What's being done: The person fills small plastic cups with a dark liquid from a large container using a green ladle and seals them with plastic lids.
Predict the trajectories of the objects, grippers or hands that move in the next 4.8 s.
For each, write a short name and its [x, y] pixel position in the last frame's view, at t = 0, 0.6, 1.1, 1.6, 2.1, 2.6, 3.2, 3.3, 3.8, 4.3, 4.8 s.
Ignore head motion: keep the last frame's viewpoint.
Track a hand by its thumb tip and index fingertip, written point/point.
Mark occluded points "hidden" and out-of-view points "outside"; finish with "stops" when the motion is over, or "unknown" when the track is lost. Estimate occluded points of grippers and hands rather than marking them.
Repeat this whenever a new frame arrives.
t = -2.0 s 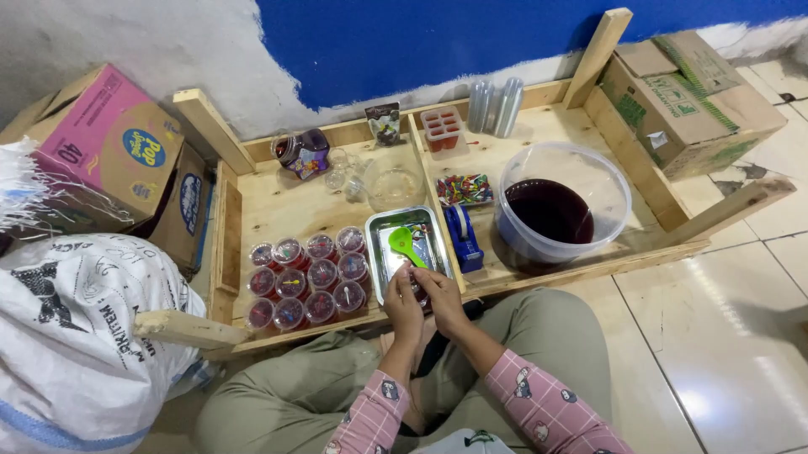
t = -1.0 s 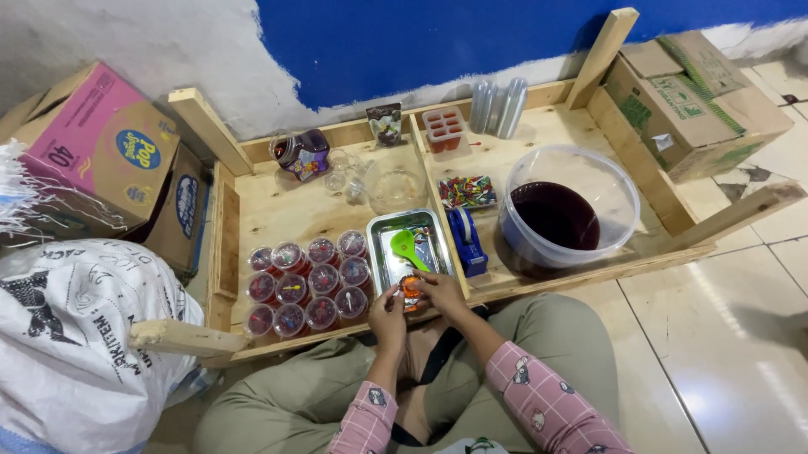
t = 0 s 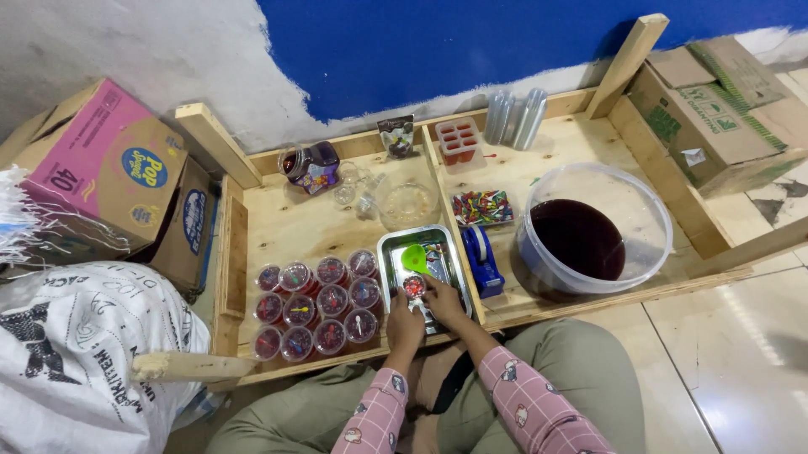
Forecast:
left hand: [417, 309]/[401, 290] [425, 316]/[428, 312] [422, 315]/[420, 300] [427, 313]/[409, 285] [427, 317]/[411, 288] [427, 313]/[411, 289] [424, 314]/[412, 293] [425, 314]/[413, 294] [423, 311]/[418, 295] [469, 294]/[475, 284] [491, 272]/[486, 263]
right hand: [425, 296]/[423, 275] [435, 306]/[437, 308] [434, 297]/[439, 299] [417, 288]/[418, 287] [417, 287]/[420, 284] [420, 288]/[419, 282] [418, 290]/[416, 280] [419, 290]/[415, 281] [440, 272]/[437, 264] [506, 284]/[503, 278] [492, 275]/[495, 274]

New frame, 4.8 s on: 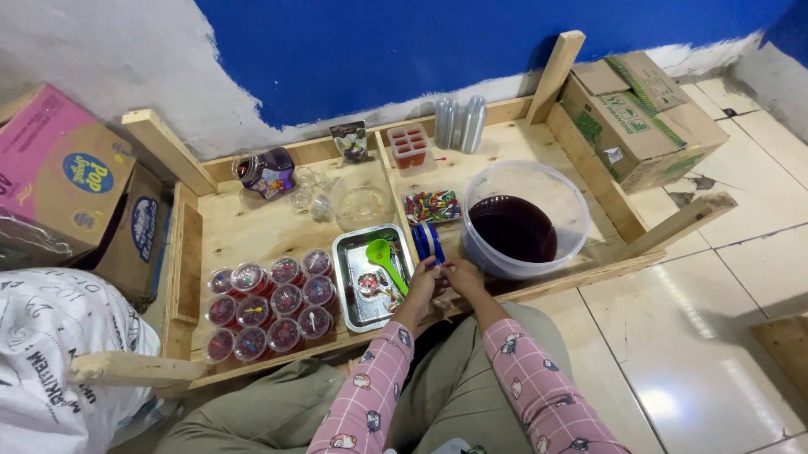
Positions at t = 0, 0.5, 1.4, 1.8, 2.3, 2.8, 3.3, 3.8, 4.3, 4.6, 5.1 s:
strip of clear tape: hidden hidden hidden [443, 276] [414, 273] [391, 280] [381, 286] [385, 272] stops
left hand: [438, 266]/[434, 259] [434, 266]/[434, 264] [437, 274]/[436, 274] [439, 276]/[437, 274] [421, 281]/[403, 266] [397, 291]/[382, 271] [383, 293]/[373, 273] [378, 295]/[370, 257] [380, 289]/[367, 263] [384, 289]/[364, 260] [394, 291]/[369, 256]
right hand: [441, 270]/[444, 269] [445, 271]/[448, 274] [444, 282]/[452, 288] [448, 279]/[453, 287] [417, 273]/[418, 270] [397, 279]/[401, 273] [387, 289]/[391, 286] [389, 277]/[393, 275] stops

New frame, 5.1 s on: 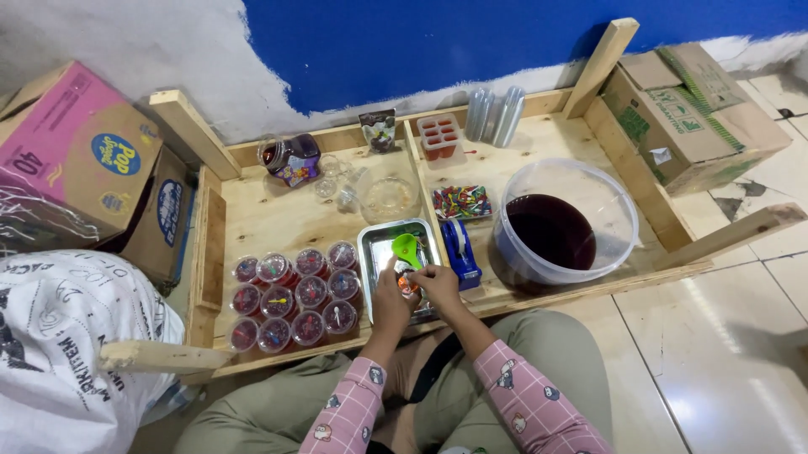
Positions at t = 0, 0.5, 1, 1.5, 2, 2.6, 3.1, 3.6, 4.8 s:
lidded small cup of dark liquid: [407, 285] [405, 296] [397, 303] [384, 315] [378, 320] [379, 317] [362, 321] [325, 307] [301, 293]
left hand: [419, 293]/[395, 255] [419, 297]/[398, 268] [413, 308]/[391, 280] [406, 326]/[378, 288] [388, 313]/[373, 295] [389, 314]/[372, 298] [363, 314]/[350, 302] [320, 302]/[316, 299] [293, 298]/[277, 284]
right hand: [411, 275]/[414, 278] [406, 284]/[412, 285] [399, 295]/[416, 275] [397, 304]/[400, 291] [390, 306]/[392, 292] [390, 304]/[389, 294] [365, 312]/[369, 298] [338, 299]/[340, 291] [324, 283]/[325, 274]

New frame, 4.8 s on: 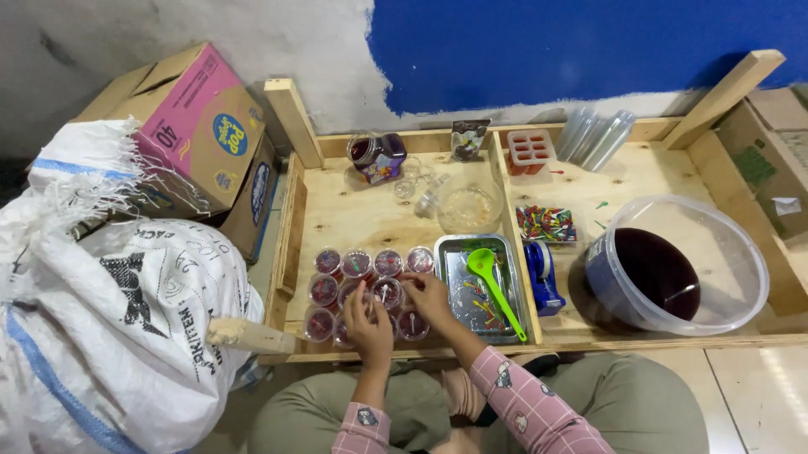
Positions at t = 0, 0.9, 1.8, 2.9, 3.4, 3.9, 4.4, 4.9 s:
green plastic ladle: [490, 279] [490, 279] [490, 279] [490, 279] [490, 279] [490, 279] [485, 262] [481, 265]
small clear plastic cup: hidden hidden hidden [416, 182] [434, 166] [460, 263] [457, 304] [475, 309]
left hand: [377, 298]/[365, 282] [416, 211]/[412, 197] [417, 228]/[415, 211] [420, 216]/[411, 204] [438, 213]/[426, 207] [476, 279]/[457, 236] [469, 296]/[465, 285] [485, 320]/[469, 290]
right hand: [402, 285]/[403, 277] [436, 211]/[436, 200] [427, 222]/[426, 208] [419, 187]/[423, 177] [438, 181]/[443, 161] [479, 282]/[463, 264] [496, 296]/[498, 285] [500, 301]/[500, 286]

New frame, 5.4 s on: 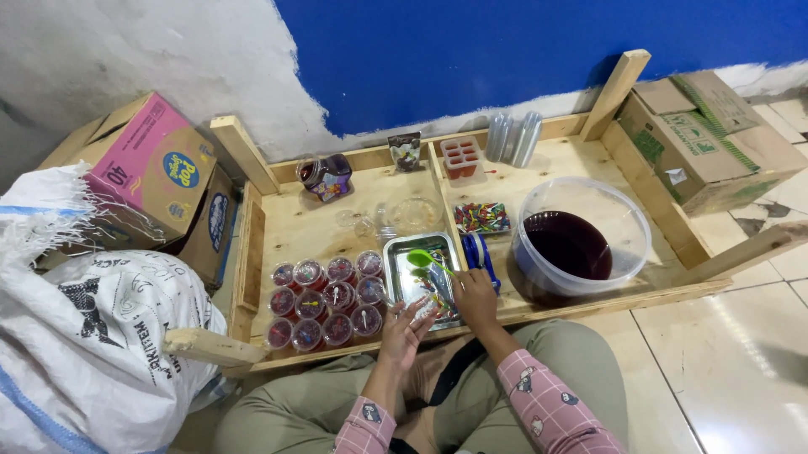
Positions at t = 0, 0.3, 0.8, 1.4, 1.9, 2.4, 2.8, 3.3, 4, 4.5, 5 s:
green plastic ladle: [433, 262] [445, 251] [555, 214] [574, 237] [561, 250] [569, 237] [569, 260] [576, 239] [563, 228] [570, 250] [572, 231]
small clear plastic cup: [418, 310] [416, 301] [445, 264] [468, 267] [465, 271] [464, 273] [459, 278] [456, 276] stops
left hand: [410, 307]/[401, 306] [410, 294]/[402, 294] [429, 254]/[434, 246] [450, 263]/[457, 250] [447, 268]/[456, 255] [446, 269]/[453, 256] [442, 270]/[449, 257] [440, 272]/[447, 258] [437, 274]/[442, 261] stops
right hand: [452, 276]/[455, 274] [472, 266]/[473, 263] [622, 230]/[604, 226] [568, 255]/[571, 242] [559, 246]/[558, 247] [564, 256]/[565, 249] [561, 250]/[561, 259] [562, 256]/[567, 246] [558, 244]/[560, 233] [556, 251]/[566, 263] [560, 245]/[566, 235]

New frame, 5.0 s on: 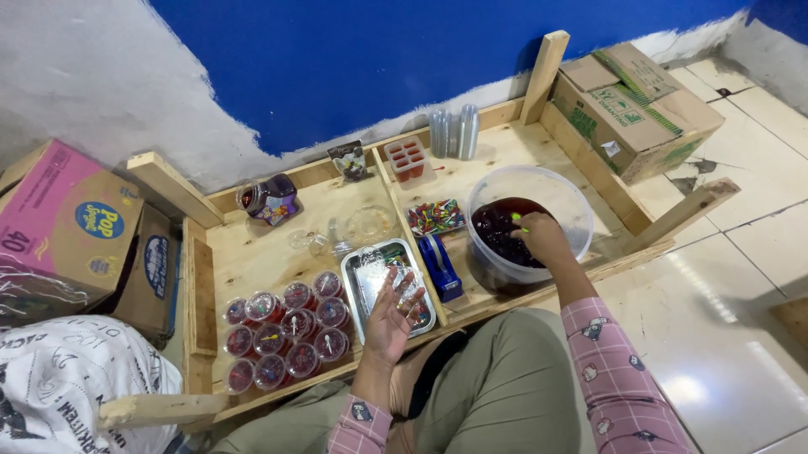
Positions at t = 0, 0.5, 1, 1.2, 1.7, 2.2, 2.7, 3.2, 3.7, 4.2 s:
green plastic ladle: [518, 219] [521, 246] [537, 232] [537, 232] [532, 215] [439, 245] [408, 265] [403, 270] [402, 282] [435, 257]
small clear plastic cup: [405, 285] [404, 284] [404, 280] [403, 279] [400, 281] [389, 285] [381, 284] stops
left hand: [386, 285]/[393, 270] [384, 283]/[391, 268] [385, 281]/[391, 265] [384, 282]/[389, 266] [384, 284]/[389, 268] [371, 288]/[374, 272] stops
right hand: [510, 234]/[514, 223] [513, 230]/[518, 238] [566, 198]/[557, 222] [593, 199]/[570, 222] [617, 182]/[584, 206] [514, 204]/[492, 230] [472, 246]/[455, 267] [451, 281]/[438, 294] [426, 341]/[428, 331] [528, 252]/[498, 265]

